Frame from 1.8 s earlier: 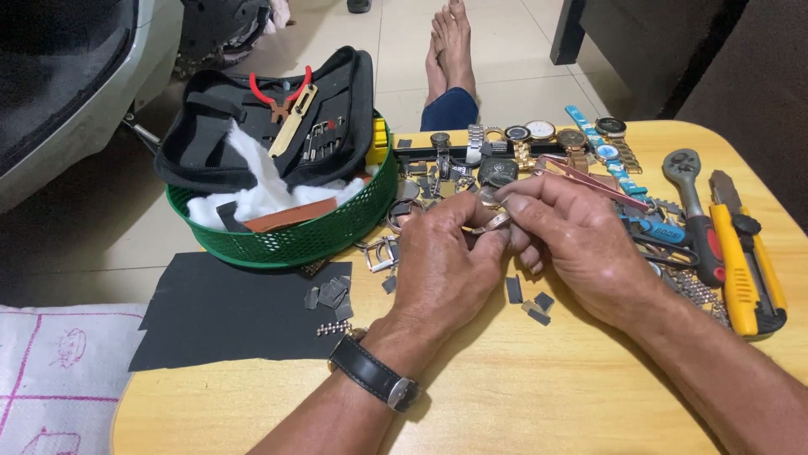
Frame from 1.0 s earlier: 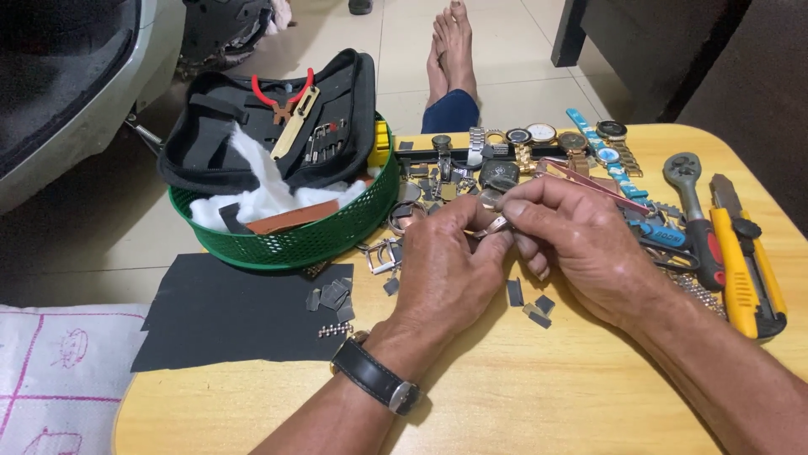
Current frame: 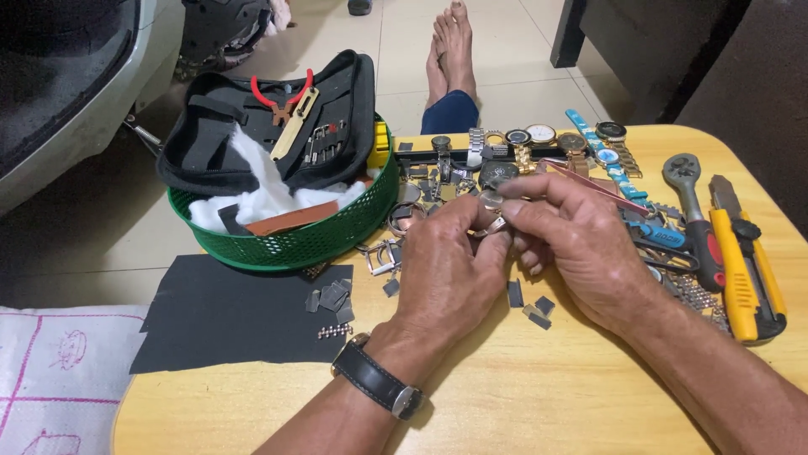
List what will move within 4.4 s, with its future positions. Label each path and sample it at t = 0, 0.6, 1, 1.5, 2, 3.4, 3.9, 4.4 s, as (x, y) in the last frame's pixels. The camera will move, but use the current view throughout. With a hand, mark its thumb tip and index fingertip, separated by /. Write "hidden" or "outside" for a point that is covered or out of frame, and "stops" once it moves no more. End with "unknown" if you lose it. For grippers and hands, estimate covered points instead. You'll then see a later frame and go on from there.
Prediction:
small gray sandpaper piece: (499, 219) (499, 224) (504, 216) (510, 206) (498, 220) hidden hidden hidden
right hand: (518, 212)/(502, 191) (513, 218)/(494, 192) (514, 209)/(505, 193) (520, 200)/(516, 195) (511, 219)/(501, 194) (523, 208)/(522, 186) stops

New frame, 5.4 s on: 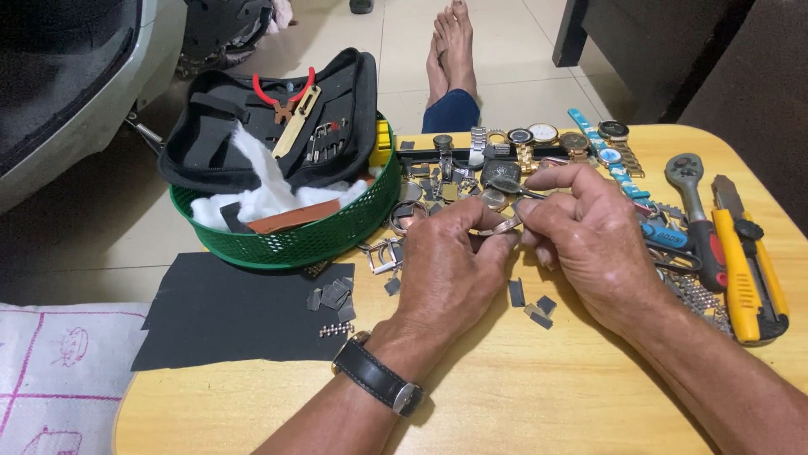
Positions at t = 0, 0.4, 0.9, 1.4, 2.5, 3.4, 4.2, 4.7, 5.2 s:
round metal watch case: (499, 227) (488, 233) (499, 227) (495, 226) (484, 231) (497, 213) (503, 222) (497, 211) (501, 216)
small gray sandpaper piece: hidden (501, 233) hidden hidden (495, 231) (525, 192) (517, 209) (527, 198) (516, 202)
left hand: (508, 238)/(506, 243) (496, 242)/(505, 241) (507, 238)/(506, 241) (505, 236)/(505, 239) (497, 240)/(506, 234) (504, 229)/(501, 227) (513, 233)/(512, 231) (513, 224)/(508, 224) (505, 213)/(508, 213)
right hand: (526, 212)/(529, 180) (516, 226)/(510, 191) (530, 207)/(532, 181) (524, 209)/(525, 176) (508, 226)/(507, 190) (541, 192)/(534, 168) (530, 208)/(522, 193) (544, 190)/(535, 173) (529, 205)/(523, 186)

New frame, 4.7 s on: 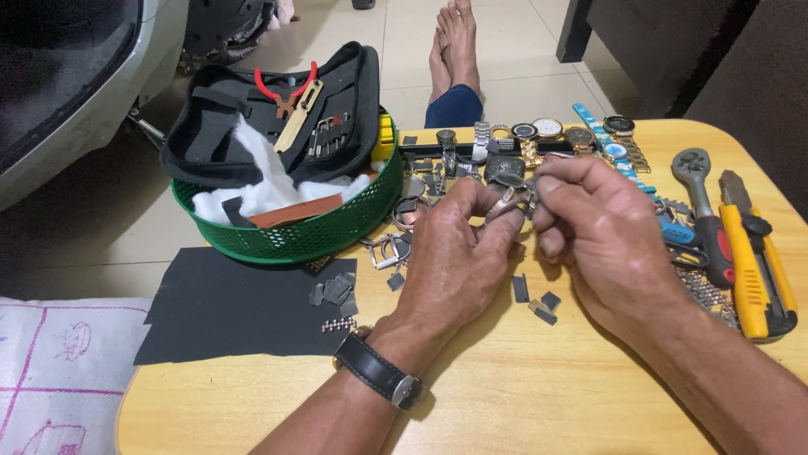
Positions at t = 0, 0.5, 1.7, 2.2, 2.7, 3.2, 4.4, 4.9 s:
round metal watch case: (501, 206) (505, 212) (510, 213) (510, 221) (514, 223) (520, 232) (517, 224) (515, 211)
small gray sandpaper piece: (532, 193) (520, 198) (524, 199) (520, 213) (520, 204) hidden hidden (524, 191)
left hand: (518, 219)/(512, 219) (509, 208)/(512, 209) (503, 212)/(510, 201) (498, 210)/(508, 198) (503, 212)/(514, 207) (508, 213)/(522, 215) (519, 228)/(518, 197) (507, 214)/(503, 203)
right hand: (549, 185)/(539, 168) (534, 200)/(527, 182) (535, 205)/(522, 188) (536, 209)/(523, 191) (534, 205)/(523, 190) (531, 207)/(519, 198) (532, 196)/(522, 197) (540, 193)/(526, 195)

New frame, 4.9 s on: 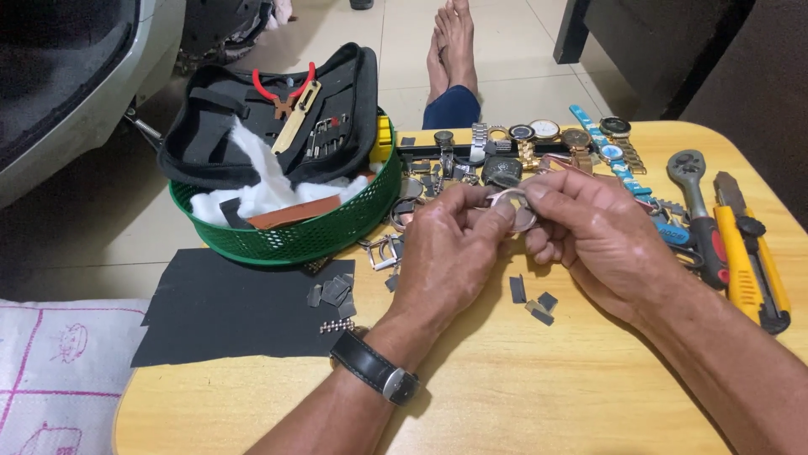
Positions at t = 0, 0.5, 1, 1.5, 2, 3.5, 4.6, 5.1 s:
small gray sandpaper piece: (521, 191) (515, 197) (510, 204) hidden hidden (517, 205) hidden hidden
left hand: (505, 213)/(500, 203) (500, 214)/(500, 193) (498, 210)/(500, 188) (503, 219)/(505, 184) (507, 219)/(515, 184) (501, 212)/(509, 207) stops
right hand: (537, 193)/(523, 195) (536, 195)/(518, 206) (536, 205)/(515, 208) (536, 201)/(523, 207) (532, 196)/(526, 211) (534, 197)/(516, 201) stops

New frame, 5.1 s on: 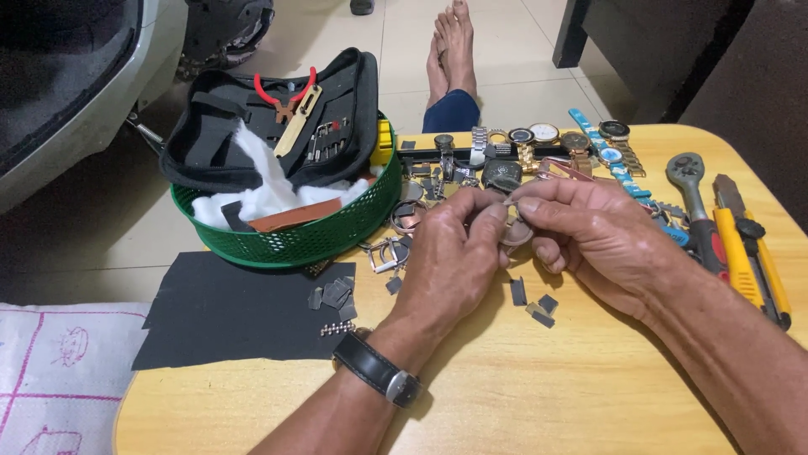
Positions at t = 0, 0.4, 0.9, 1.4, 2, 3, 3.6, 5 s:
left hand: (503, 216)/(513, 213) (498, 208)/(509, 210) (499, 208)/(510, 209) (497, 206)/(510, 212) (502, 211)/(513, 215) (516, 223)/(524, 215) (514, 220)/(527, 217) (522, 228)/(506, 190)
right hand: (531, 203)/(513, 200) (538, 203)/(513, 194) (538, 204)/(513, 194) (540, 203)/(510, 193) (539, 205)/(511, 195) (538, 196)/(529, 202) (533, 198)/(519, 207) (541, 198)/(518, 198)

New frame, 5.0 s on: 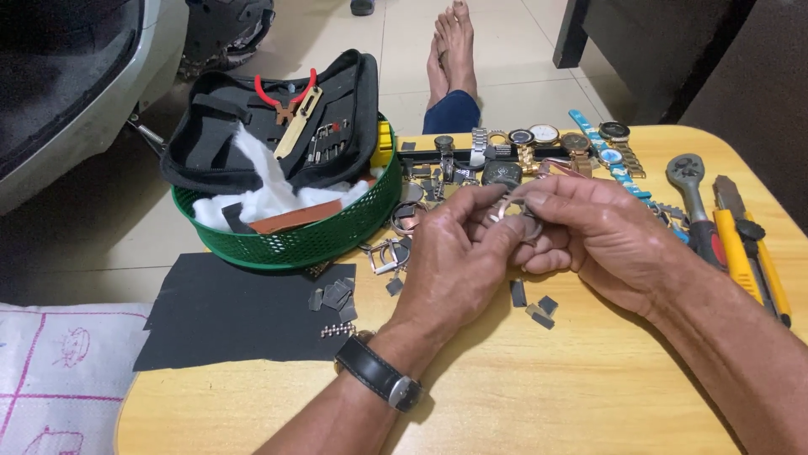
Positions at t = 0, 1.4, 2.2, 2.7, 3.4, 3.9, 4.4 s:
round metal watch case: (516, 220) (516, 219) (508, 206) (507, 203) (512, 221) (525, 208) (520, 222)
left hand: (519, 230)/(503, 192) (506, 218)/(503, 190) (497, 209)/(494, 184) (499, 206)/(494, 182) (499, 211)/(509, 192) (526, 217)/(501, 190) (514, 228)/(522, 223)
right hand: (538, 200)/(514, 200) (540, 200)/(509, 195) (545, 199)/(515, 183) (539, 189)/(529, 187) (537, 204)/(522, 190) (553, 192)/(535, 174) (536, 201)/(526, 201)

